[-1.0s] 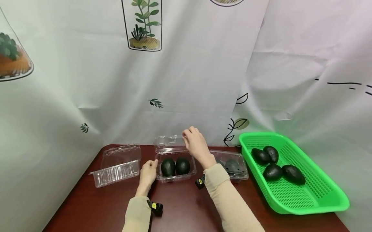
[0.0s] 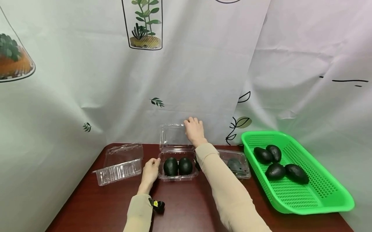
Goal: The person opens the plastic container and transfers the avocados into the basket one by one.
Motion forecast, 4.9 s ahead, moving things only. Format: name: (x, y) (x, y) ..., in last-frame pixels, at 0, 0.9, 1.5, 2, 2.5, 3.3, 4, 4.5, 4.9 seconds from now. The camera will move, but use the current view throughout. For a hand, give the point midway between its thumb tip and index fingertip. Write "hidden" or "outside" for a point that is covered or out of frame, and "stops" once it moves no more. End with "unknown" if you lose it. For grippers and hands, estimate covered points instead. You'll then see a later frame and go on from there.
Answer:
dark green avocado: (170, 167) (170, 167) (170, 167) (170, 166) (168, 164) (167, 160) (181, 154) (195, 152) (221, 145)
right hand: (183, 126) (176, 133) (166, 157) (163, 166) (160, 165) (160, 163) (175, 155) (190, 152) (217, 145)

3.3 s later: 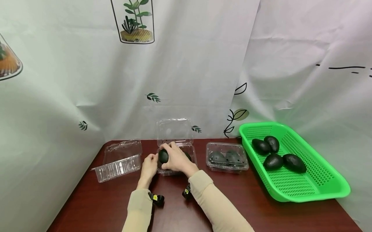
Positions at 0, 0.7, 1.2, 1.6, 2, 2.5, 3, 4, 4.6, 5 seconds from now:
dark green avocado: (165, 156) (178, 149) (191, 147) (217, 139) (251, 133) (287, 149) (288, 167) (285, 177) (289, 180) (289, 180)
right hand: (157, 158) (172, 151) (187, 147) (214, 139) (248, 132) (283, 148) (283, 169) (274, 173) (266, 151) (238, 141)

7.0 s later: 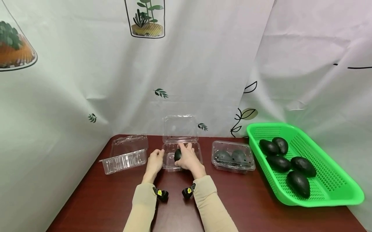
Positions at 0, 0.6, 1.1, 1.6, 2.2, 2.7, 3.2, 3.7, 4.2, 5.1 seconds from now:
dark green avocado: (180, 155) (179, 154) (179, 150) (196, 134) (243, 123) (275, 144) (282, 171) (280, 177) (283, 178) (287, 182)
right hand: (173, 156) (173, 156) (174, 150) (191, 135) (240, 124) (270, 146) (278, 175) (277, 175) (278, 174) (273, 165)

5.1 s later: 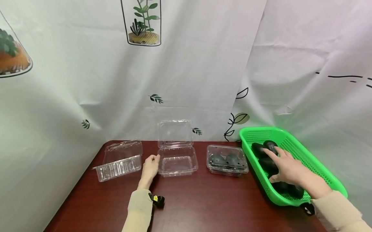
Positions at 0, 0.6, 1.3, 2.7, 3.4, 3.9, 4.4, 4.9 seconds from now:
left hand: (155, 159) (152, 159) (150, 157) (204, 151) (205, 156) (207, 159) stops
right hand: (264, 167) (242, 155) (227, 155) (205, 167) (207, 168) stops

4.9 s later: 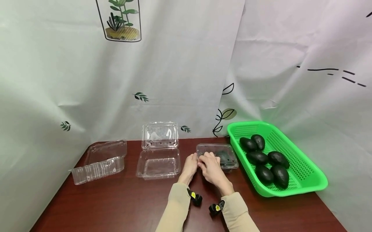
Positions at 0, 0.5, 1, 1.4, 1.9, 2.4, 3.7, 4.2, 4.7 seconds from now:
clear plastic clamshell container: (217, 158) (218, 157) (217, 157) (214, 159) (213, 157) (215, 157) (212, 148) stops
right hand: (196, 167) (197, 159) (199, 164) (221, 168) (228, 163) (229, 146) (216, 121) (214, 124) (206, 132)

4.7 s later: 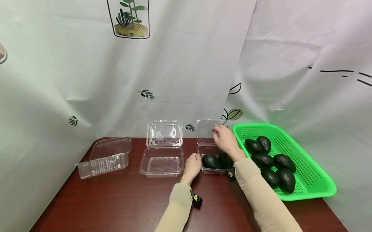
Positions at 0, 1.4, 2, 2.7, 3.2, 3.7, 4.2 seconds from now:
dark green avocado: (211, 162) (207, 159) (208, 156) (217, 140) (242, 126) (267, 126) (279, 142)
right hand: (211, 132) (202, 162) (202, 157) (212, 139) (238, 125) (264, 123) (274, 138)

